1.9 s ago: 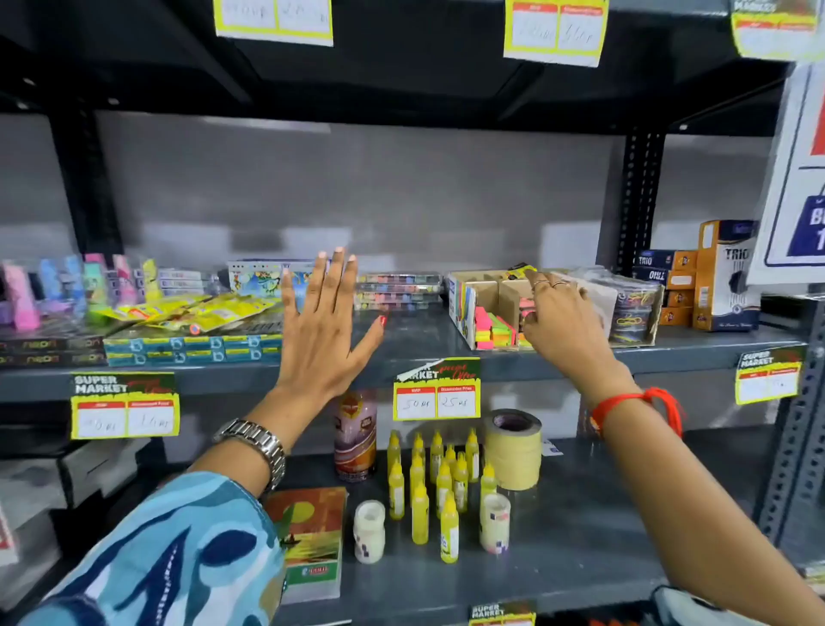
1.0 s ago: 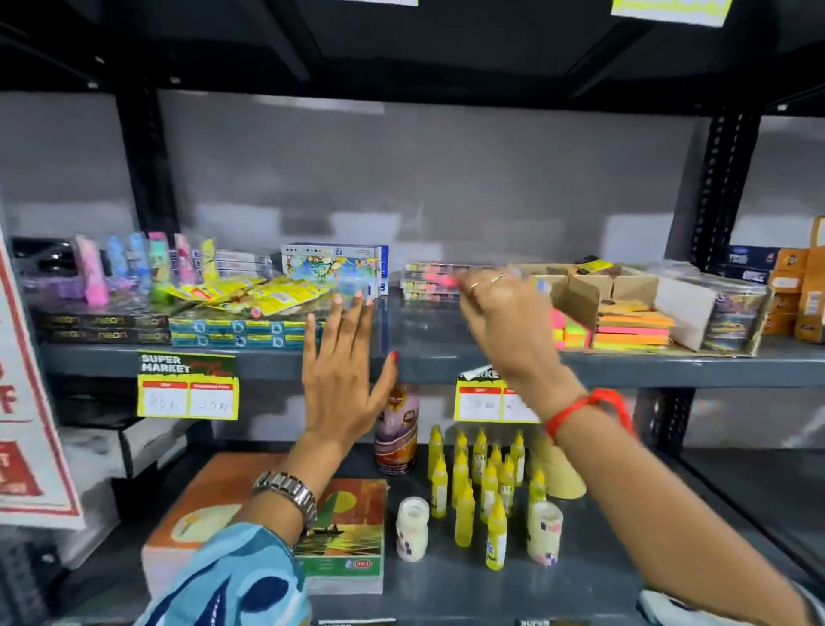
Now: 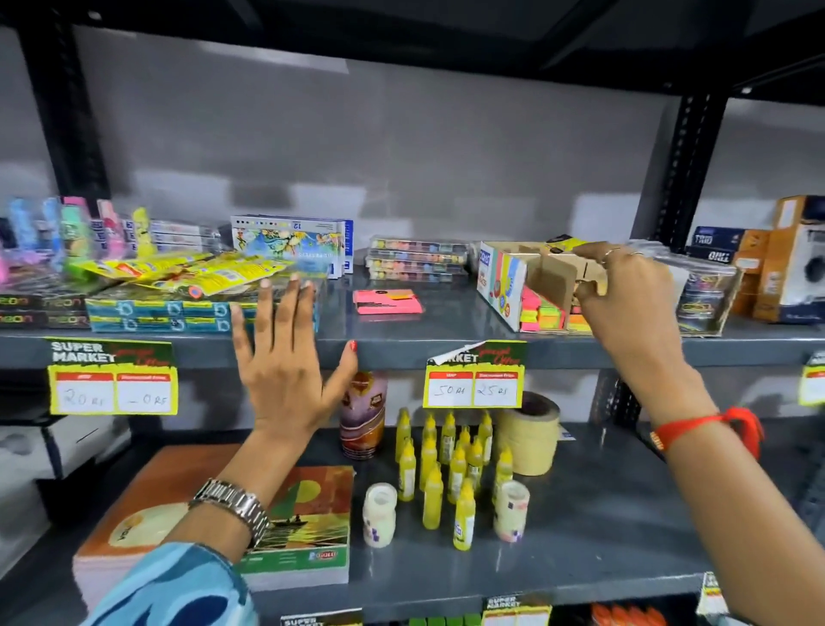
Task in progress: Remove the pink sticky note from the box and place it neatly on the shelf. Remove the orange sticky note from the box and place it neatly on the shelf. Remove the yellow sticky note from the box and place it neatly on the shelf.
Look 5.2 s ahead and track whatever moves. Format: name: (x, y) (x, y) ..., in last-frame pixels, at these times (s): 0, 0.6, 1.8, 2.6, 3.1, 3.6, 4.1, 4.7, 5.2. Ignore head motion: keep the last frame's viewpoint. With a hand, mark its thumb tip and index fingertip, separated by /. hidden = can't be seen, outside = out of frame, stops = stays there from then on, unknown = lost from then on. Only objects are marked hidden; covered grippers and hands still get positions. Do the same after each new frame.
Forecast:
orange sticky note pad: hidden (599, 267) (452, 301) stops
yellow sticky note pad: hidden (593, 303) (587, 291) (495, 252) (381, 317) (398, 320) stops
pink sticky note pad: hidden hidden hidden hidden (608, 306) (599, 308) (591, 309) (539, 211) (377, 288)
right hand: (595, 282)/(583, 253) (633, 270)/(627, 261) (593, 296)/(588, 274) (527, 280)/(518, 249) (413, 330)/(377, 314) (561, 291)/(562, 297) (607, 323)/(598, 301) (578, 230)/(568, 211) (405, 275)/(393, 269)

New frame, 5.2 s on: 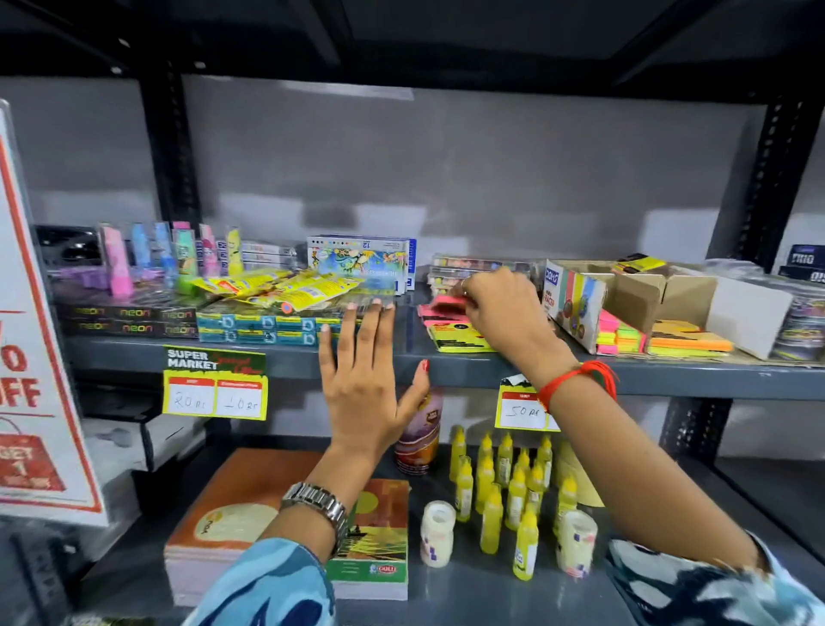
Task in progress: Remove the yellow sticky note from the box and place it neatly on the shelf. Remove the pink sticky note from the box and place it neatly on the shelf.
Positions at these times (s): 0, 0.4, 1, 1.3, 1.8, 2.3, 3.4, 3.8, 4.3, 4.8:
orange sticky note pad: (687, 337) (687, 337) (672, 342) (682, 334) (511, 260) (522, 312) (548, 319) stops
yellow sticky note pad: (686, 352) (686, 352) (686, 352) (686, 352) (686, 352) (686, 352) (696, 361) (667, 274) (453, 333) (454, 330)
right hand: (475, 294)/(462, 288) (531, 297)/(491, 271) (683, 348)/(675, 334) (710, 341)/(699, 329) (541, 270)/(518, 248) (547, 308)/(532, 297) (700, 381)/(689, 354) (677, 285)/(665, 262) (475, 334)/(445, 317) (416, 340)/(477, 331)

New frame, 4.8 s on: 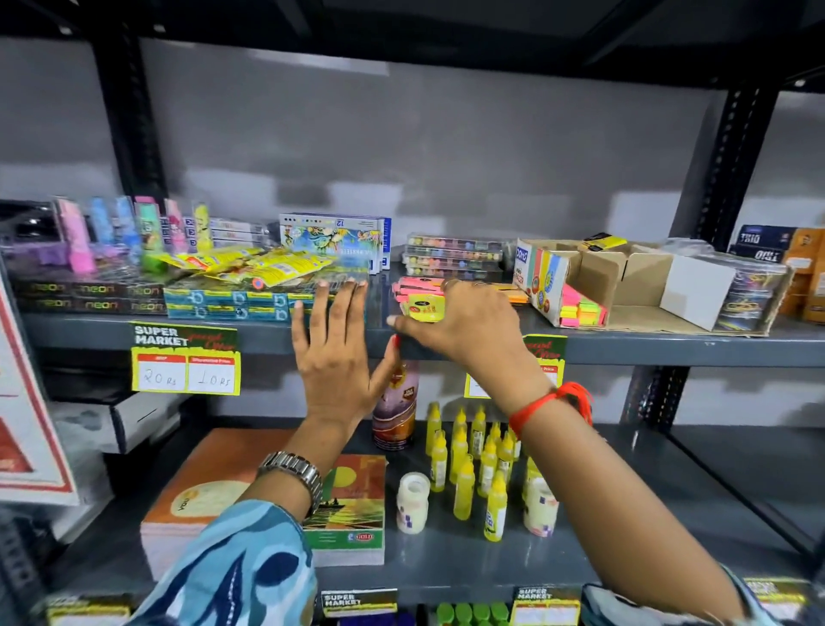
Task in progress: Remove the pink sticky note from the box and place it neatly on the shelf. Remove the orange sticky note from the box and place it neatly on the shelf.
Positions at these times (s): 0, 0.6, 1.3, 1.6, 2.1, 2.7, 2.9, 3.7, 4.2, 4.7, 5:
yellow sticky note pad: (424, 312) (441, 304) (668, 263) (647, 305) (647, 319) (636, 318) stops
pink sticky note pad: (418, 285) (418, 285) (418, 285) (418, 285) (418, 285) (418, 285) (418, 285) (423, 294) (428, 294) (434, 216) (597, 204)
yellow sticky note pad: (424, 305) (441, 296) (660, 253) (645, 298) (644, 312) (637, 313) stops
right hand: (388, 315)/(448, 306) (421, 310)/(448, 292) (645, 262)/(670, 248) (604, 306)/(626, 293) (607, 315)/(619, 306) (638, 277)/(625, 315) (647, 255)/(619, 271) (379, 271)/(424, 268) (388, 291)/(416, 275) (415, 226)/(448, 207) (585, 207)/(614, 194)

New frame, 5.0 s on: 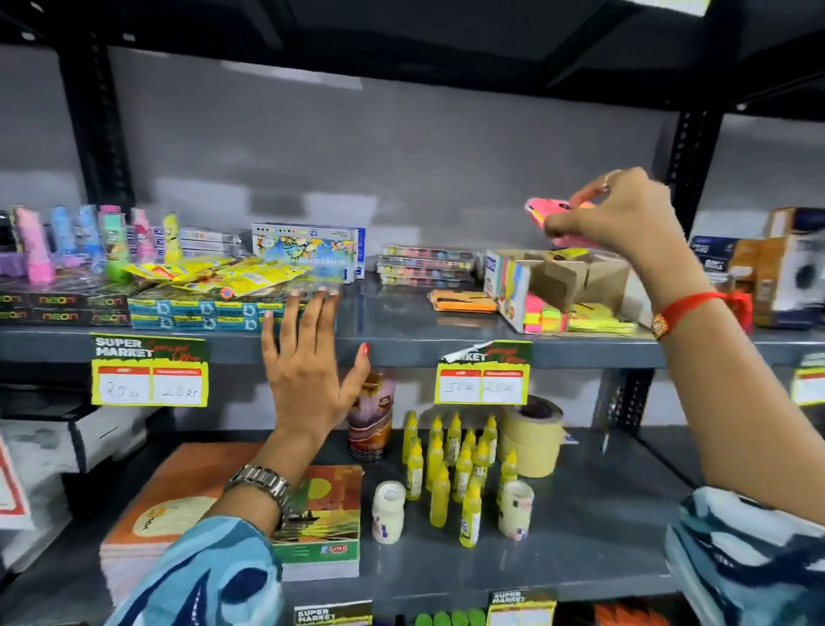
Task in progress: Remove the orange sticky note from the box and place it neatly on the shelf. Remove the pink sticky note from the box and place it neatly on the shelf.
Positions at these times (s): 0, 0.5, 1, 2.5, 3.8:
orange sticky note pad: (463, 306) (463, 306) (463, 306) (449, 311) (595, 301)
pink sticky note pad: (557, 216) (601, 306) stops
orange sticky note pad: (462, 298) (462, 298) (462, 298) (449, 306) (592, 292)
left hand: (359, 335)/(325, 289) (360, 334)/(324, 291) (359, 334)/(324, 290) (360, 330)/(327, 291) (397, 326)/(354, 274)
right hand: (544, 219)/(571, 206) (567, 263)/(594, 281) (608, 229)/(597, 266) (414, 300)/(440, 286) (594, 249)/(596, 269)

